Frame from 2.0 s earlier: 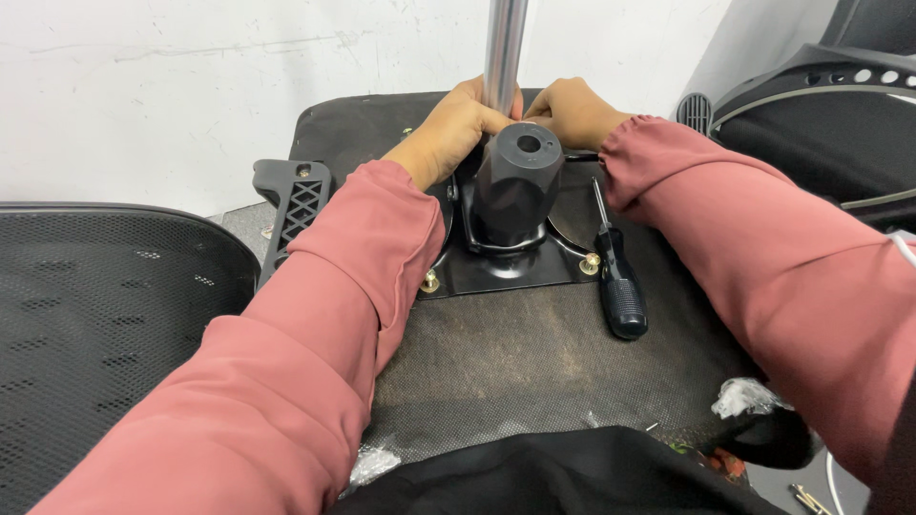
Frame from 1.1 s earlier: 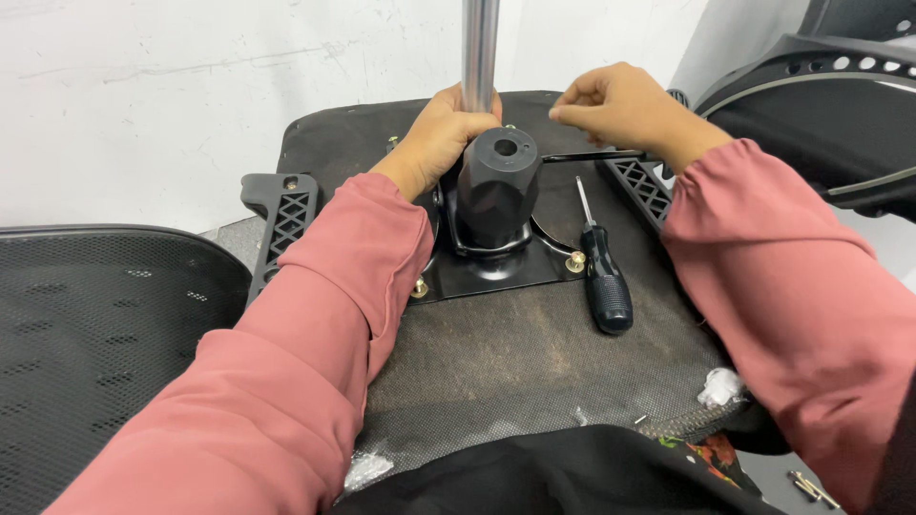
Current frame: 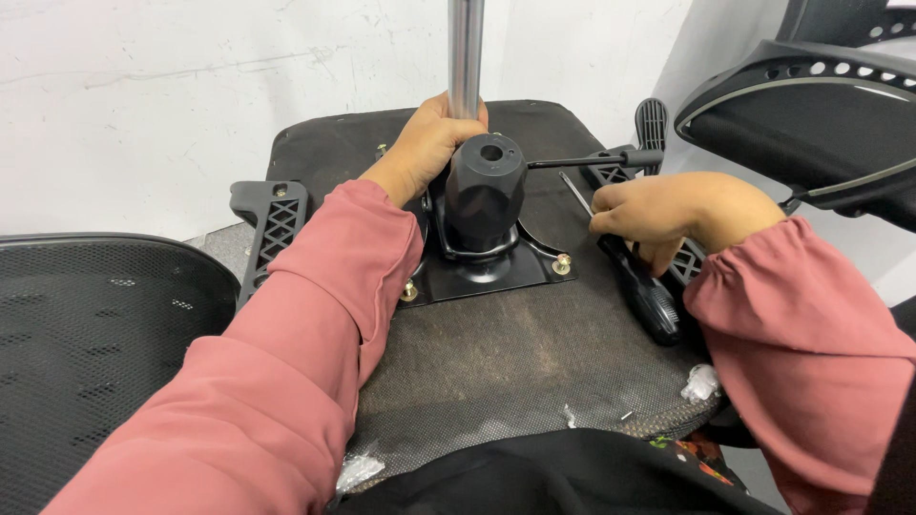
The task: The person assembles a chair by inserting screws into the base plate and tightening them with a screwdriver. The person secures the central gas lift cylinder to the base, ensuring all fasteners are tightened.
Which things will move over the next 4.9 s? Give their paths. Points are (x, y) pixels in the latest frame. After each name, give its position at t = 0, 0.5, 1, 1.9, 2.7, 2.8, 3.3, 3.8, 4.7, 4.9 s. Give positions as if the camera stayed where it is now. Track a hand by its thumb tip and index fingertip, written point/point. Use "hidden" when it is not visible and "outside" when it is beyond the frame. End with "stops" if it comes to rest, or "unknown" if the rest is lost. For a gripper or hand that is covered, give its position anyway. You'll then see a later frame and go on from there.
black-handled screwdriver: (631, 269) (671, 204) (566, 99) (558, 92) (571, 51) (564, 54) (550, 57) (550, 61) (544, 53) (537, 56)
right hand: (592, 223)/(598, 225) (603, 165)/(601, 201) (569, 65)/(544, 82) (574, 82)/(564, 82) (583, 40)/outside (576, 41)/outside (559, 41)/outside (558, 46)/outside (541, 52)/outside (535, 56)/outside

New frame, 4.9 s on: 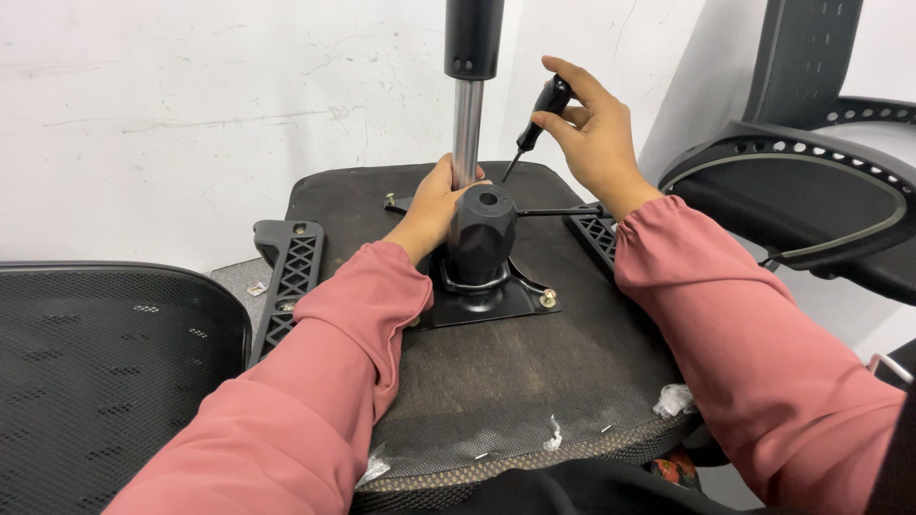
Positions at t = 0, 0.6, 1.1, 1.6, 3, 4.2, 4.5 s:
black-handled screwdriver: (540, 122) (525, 127) (510, 119) (511, 116) (499, 119) stops
right hand: (537, 119)/(548, 59) (524, 121)/(533, 68) (518, 76)/(517, 41) (516, 80)/(508, 43) (491, 75)/(490, 57) (502, 69)/(498, 32) (498, 78)/(497, 54)

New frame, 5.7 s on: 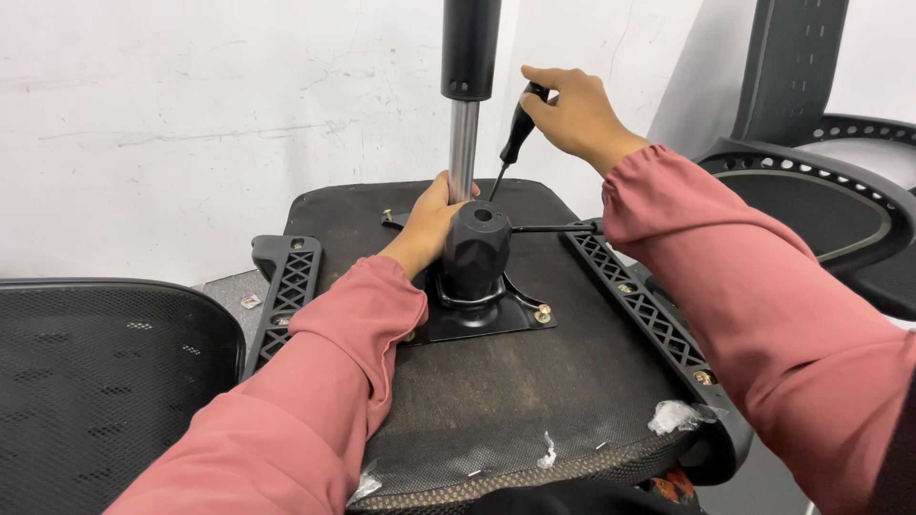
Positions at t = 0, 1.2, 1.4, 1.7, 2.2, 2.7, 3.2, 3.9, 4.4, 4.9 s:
black-handled screwdriver: (517, 139) (502, 139) (514, 138) (515, 135) (504, 135) (497, 138) (499, 135) (508, 136) (505, 137) (518, 134)
right hand: (525, 100)/(524, 68) (507, 99)/(500, 64) (519, 104)/(525, 80) (522, 96)/(525, 61) (509, 91)/(512, 58) (496, 90)/(492, 78) (496, 96)/(495, 64) (502, 99)/(512, 60) (507, 87)/(510, 59) (527, 86)/(527, 61)

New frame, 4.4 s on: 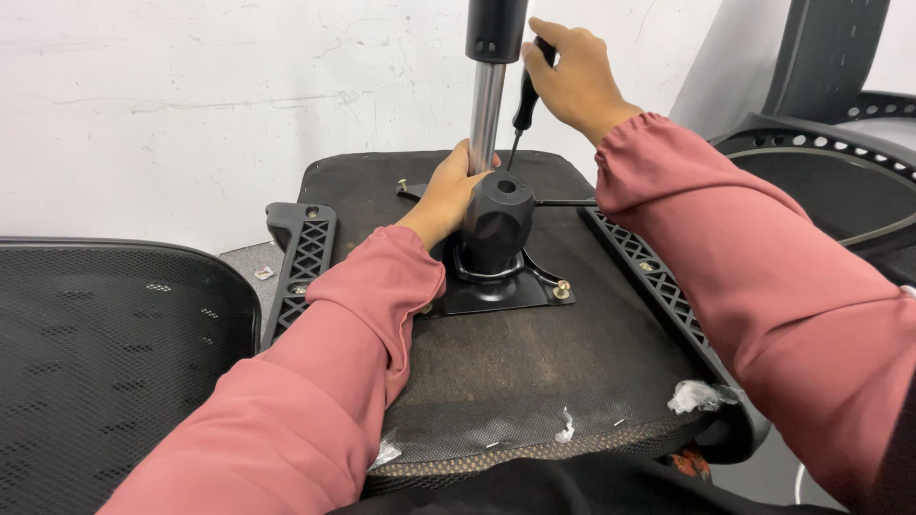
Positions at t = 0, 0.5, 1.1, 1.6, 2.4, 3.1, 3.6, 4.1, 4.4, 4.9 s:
right hand: (530, 50)/(534, 20) (550, 50)/(551, 23) (538, 41)/(536, 12) (537, 49)/(536, 16) (517, 50)/(519, 35) (526, 42)/(528, 36) (533, 42)/(527, 33) (539, 40)/(538, 40) (533, 49)/(528, 32) (540, 43)/(538, 38)

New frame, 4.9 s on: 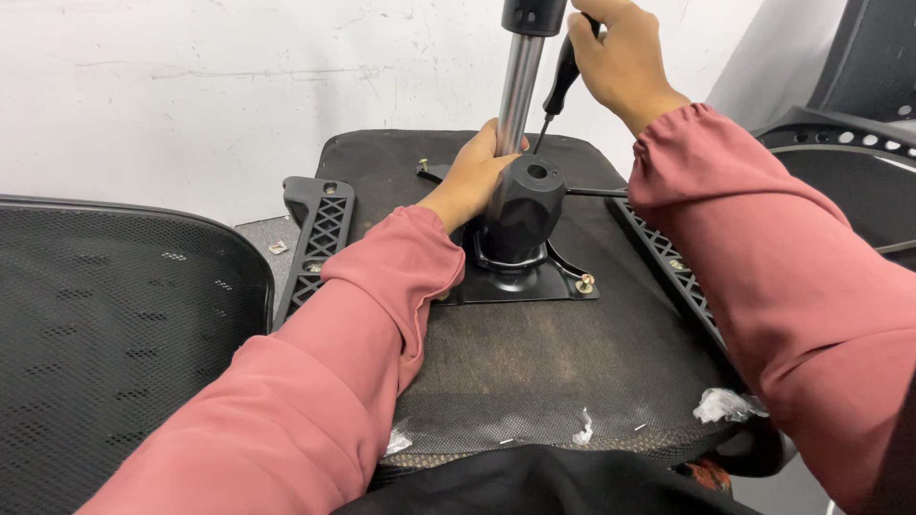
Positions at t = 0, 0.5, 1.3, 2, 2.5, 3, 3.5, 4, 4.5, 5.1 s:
black-handled screwdriver: (563, 83) (561, 85) (555, 81) (568, 84) (564, 84) (559, 87) (554, 87) (555, 86) (562, 83) (556, 114)
right hand: (579, 24)/(577, 19) (568, 27)/(572, 20) (562, 29)/(559, 19) (585, 31)/(600, 26) (581, 35)/(594, 21) (573, 38)/(583, 29) (564, 35)/(568, 32) (558, 38)/(565, 1) (566, 49)/outside (564, 75)/(568, 26)

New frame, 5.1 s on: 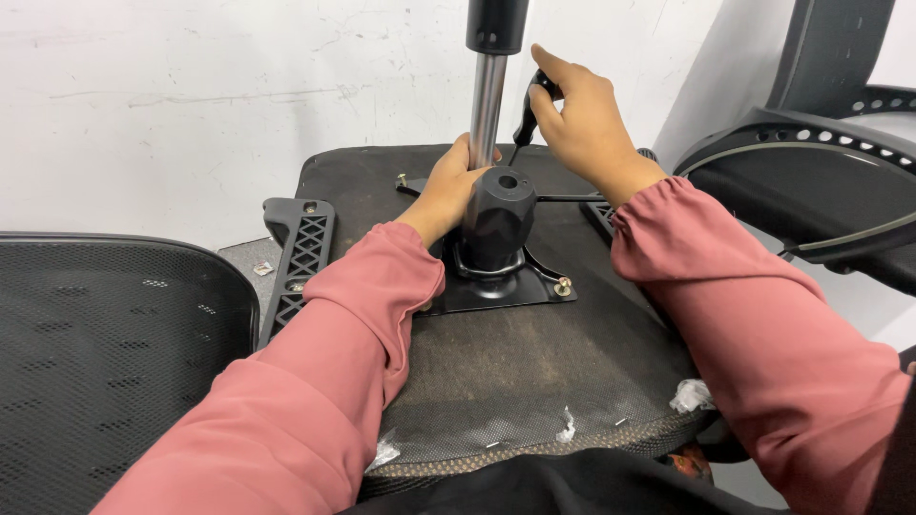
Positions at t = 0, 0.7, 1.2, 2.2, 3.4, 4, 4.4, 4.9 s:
black-handled screwdriver: (527, 126) (528, 109) (521, 104) (517, 104) (533, 103) (522, 102) stops
left hand: (499, 170)/(493, 156) (490, 173)/(478, 158) stops
right hand: (531, 88)/(532, 43) (538, 74)/(544, 29) (533, 59)/(535, 24) (520, 54)/(521, 25) (542, 61)/(544, 27) (523, 50)/(517, 43) (530, 62)/(521, 35) (532, 75)/(533, 30)

